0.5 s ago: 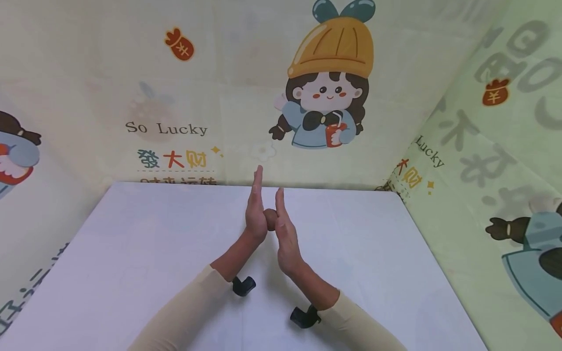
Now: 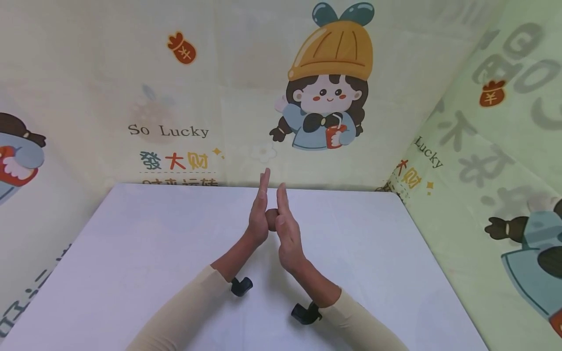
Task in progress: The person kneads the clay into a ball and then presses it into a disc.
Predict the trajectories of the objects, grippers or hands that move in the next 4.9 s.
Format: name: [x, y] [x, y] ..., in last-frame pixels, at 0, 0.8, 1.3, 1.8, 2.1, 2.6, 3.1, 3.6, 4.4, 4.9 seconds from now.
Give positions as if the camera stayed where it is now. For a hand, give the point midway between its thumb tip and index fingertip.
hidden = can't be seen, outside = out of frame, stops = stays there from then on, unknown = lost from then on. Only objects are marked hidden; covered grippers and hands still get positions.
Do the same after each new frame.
brown clay ball: [272, 219] [280, 222] [287, 220] [291, 221] [288, 220] [282, 217] [275, 218] [271, 218] [280, 224] [288, 224]
left hand: [264, 181] [277, 193] [283, 198] [284, 203] [282, 194] [274, 186] [266, 180] [261, 180] [279, 193] [284, 202]
right hand: [278, 203] [282, 196] [300, 186] [303, 181] [298, 187] [290, 192] [283, 197] [282, 202] [288, 200] [298, 189]

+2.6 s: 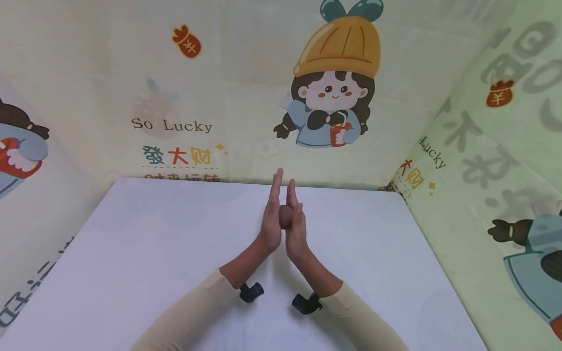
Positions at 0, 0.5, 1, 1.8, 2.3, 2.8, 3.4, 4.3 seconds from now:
brown clay ball: [285, 216] [279, 216] [275, 217] [283, 223] [291, 223] [290, 219] [277, 217] [267, 216]
left hand: [278, 184] [269, 178] [264, 178] [282, 192] [287, 201] [285, 199] [270, 185] [255, 174]
right hand: [294, 191] [287, 196] [285, 201] [291, 199] [301, 189] [296, 183] [283, 190] [272, 201]

